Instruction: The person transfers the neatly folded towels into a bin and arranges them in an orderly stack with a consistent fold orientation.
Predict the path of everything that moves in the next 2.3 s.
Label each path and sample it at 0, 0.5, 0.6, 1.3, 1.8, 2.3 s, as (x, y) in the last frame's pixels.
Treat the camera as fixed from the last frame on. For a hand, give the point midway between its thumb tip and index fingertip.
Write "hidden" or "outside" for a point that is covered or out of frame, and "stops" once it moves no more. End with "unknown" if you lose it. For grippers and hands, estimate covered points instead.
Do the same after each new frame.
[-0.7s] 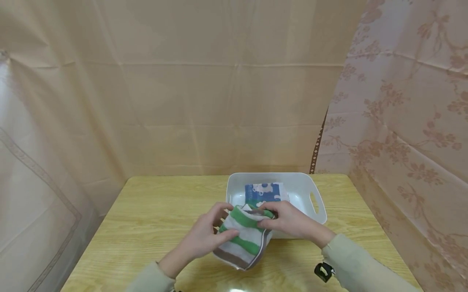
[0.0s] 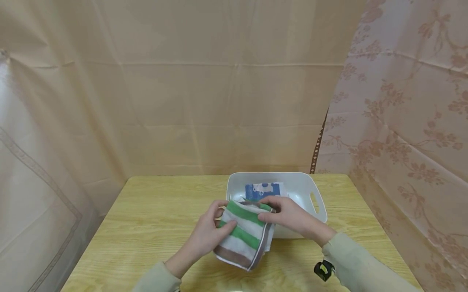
green, white and brown striped towel: (244, 235) (242, 230) (242, 228) (238, 213) (241, 211) (249, 208)
left hand: (236, 214) (232, 209) (231, 208) (224, 200) (226, 198) (237, 198)
right hand: (257, 211) (259, 202) (260, 201) (259, 199) (254, 205) (261, 198)

